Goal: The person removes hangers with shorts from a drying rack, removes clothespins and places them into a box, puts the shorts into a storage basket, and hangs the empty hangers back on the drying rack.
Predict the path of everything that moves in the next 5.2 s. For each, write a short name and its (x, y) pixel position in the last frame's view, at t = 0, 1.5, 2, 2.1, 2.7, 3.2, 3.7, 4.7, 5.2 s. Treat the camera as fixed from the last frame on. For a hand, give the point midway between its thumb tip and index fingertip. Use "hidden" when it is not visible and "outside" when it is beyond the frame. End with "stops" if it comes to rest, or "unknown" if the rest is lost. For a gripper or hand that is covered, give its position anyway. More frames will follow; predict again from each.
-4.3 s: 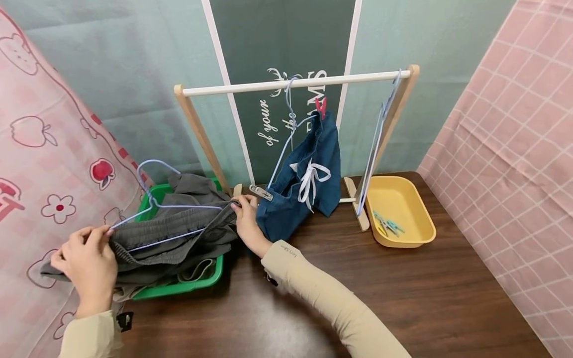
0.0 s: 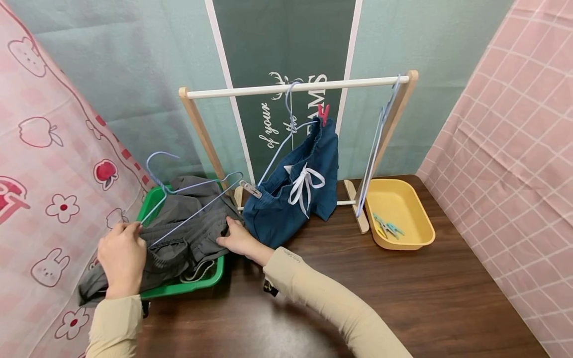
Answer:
light blue wire hanger: (167, 192) (169, 175) (176, 168) (179, 167) (194, 158) (205, 151) (214, 145) (231, 132) (240, 137)
left hand: (135, 227) (145, 211) (155, 205) (158, 203) (171, 195) (184, 187) (191, 180) (211, 167) (221, 169)
right hand: (225, 229) (277, 156) (406, 94) (423, 95) (407, 106) (400, 110) stops

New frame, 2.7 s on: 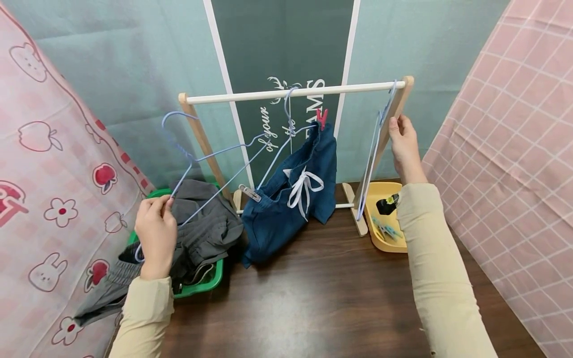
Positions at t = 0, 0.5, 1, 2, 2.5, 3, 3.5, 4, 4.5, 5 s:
light blue wire hanger: (193, 161) (205, 154) (213, 148) (231, 136) (239, 140) stops
left hand: (171, 198) (183, 190) (191, 183) (211, 170) (220, 172) (223, 172) (218, 167) (259, 166) (284, 164) (275, 163)

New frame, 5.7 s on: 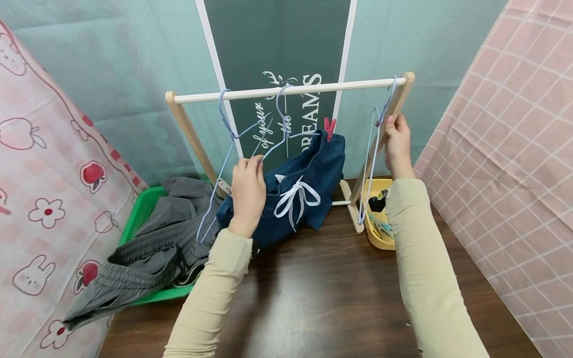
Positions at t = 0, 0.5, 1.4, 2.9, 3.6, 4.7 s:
light blue wire hanger: (286, 137) (277, 136) (271, 134) (167, 140) (107, 148) (2, 168)
teal shorts with white drawstring: (293, 196) (289, 195) (282, 191) (231, 204) (203, 195) (152, 189)
red clothespin: (329, 128) (320, 125) (324, 112) (250, 114) (186, 104) (71, 95)
gray clothespin: (224, 186) (221, 191) (205, 192) hidden hidden hidden
left hand: (267, 159) (261, 160) (249, 159) (146, 169) (92, 182) (3, 215)

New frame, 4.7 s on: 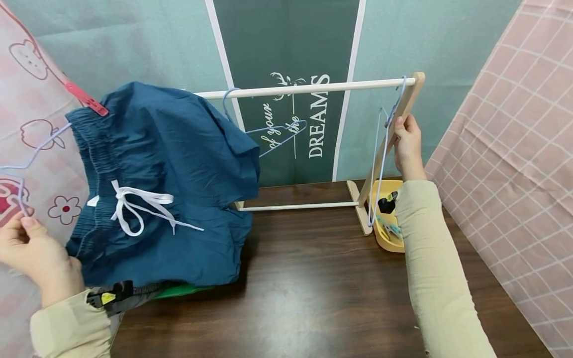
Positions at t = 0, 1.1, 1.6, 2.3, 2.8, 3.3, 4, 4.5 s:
light blue wire hanger: (24, 169) (115, 186) (89, 180) (43, 170) (31, 168) (66, 186) (88, 209) (78, 214)
teal shorts with white drawstring: (163, 189) (181, 237) (166, 223) (143, 200) (125, 191) (151, 205) (151, 224) (150, 229)
red clothespin: (87, 98) (169, 158) (132, 140) (61, 105) (50, 87) (131, 127) (170, 165) (167, 172)
gray clothespin: hidden (54, 269) (71, 261) (94, 250) hidden hidden (21, 265) (6, 276)
left hand: (24, 213) (101, 219) unknown

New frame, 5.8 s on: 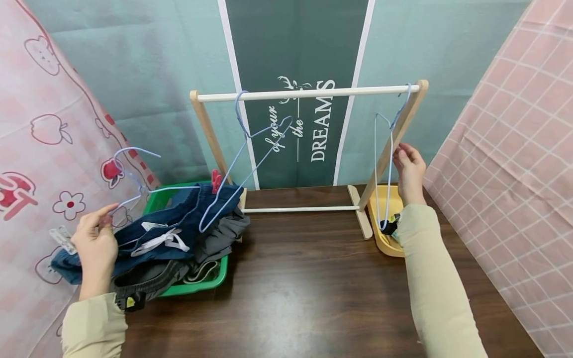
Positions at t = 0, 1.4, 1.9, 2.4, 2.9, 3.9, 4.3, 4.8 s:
light blue wire hanger: (143, 193) (175, 195) (181, 197) (185, 198) (182, 197) (178, 196) stops
teal shorts with white drawstring: (159, 229) (170, 223) stops
red clothespin: (217, 182) (237, 191) (242, 195) (244, 199) (253, 197) (355, 198) (377, 204) (397, 219)
gray clothespin: (62, 240) (91, 226) (96, 225) stops
left hand: (109, 211) (141, 207) (146, 208) (150, 209) (148, 209) stops
right hand: (409, 145) (267, 198) (244, 195) (249, 197) (263, 192) (368, 191) (393, 200) (401, 223)

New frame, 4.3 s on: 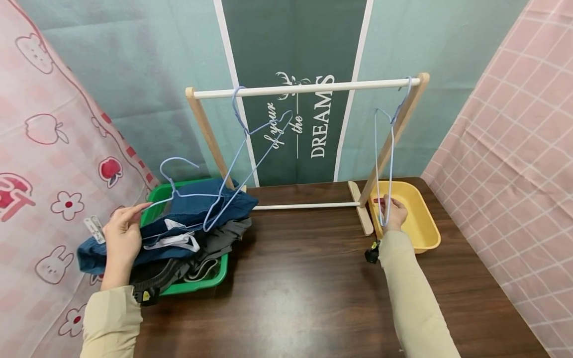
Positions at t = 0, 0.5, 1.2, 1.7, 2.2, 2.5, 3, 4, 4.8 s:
light blue wire hanger: (175, 195) (175, 195) (174, 196) (172, 195) (172, 195) (171, 195) (174, 195) (182, 191) (201, 186)
teal shorts with white drawstring: (172, 223) (172, 222) (172, 223) (171, 223) (170, 224) (170, 224) (171, 223) (173, 227) (186, 225)
red clothespin: (378, 201) (399, 216) (392, 220) (390, 221) stops
gray clothespin: (95, 230) (96, 229) (95, 230) (92, 231) (92, 231) (91, 231) (89, 228) (99, 215) (122, 212)
left hand: (141, 209) (142, 209) (142, 209) (139, 209) (139, 210) (139, 209) (140, 208) (131, 206) (116, 221)
right hand: (394, 197) (403, 219) (397, 224) (402, 218) (390, 203) (357, 198) (277, 195) (246, 201) (257, 203)

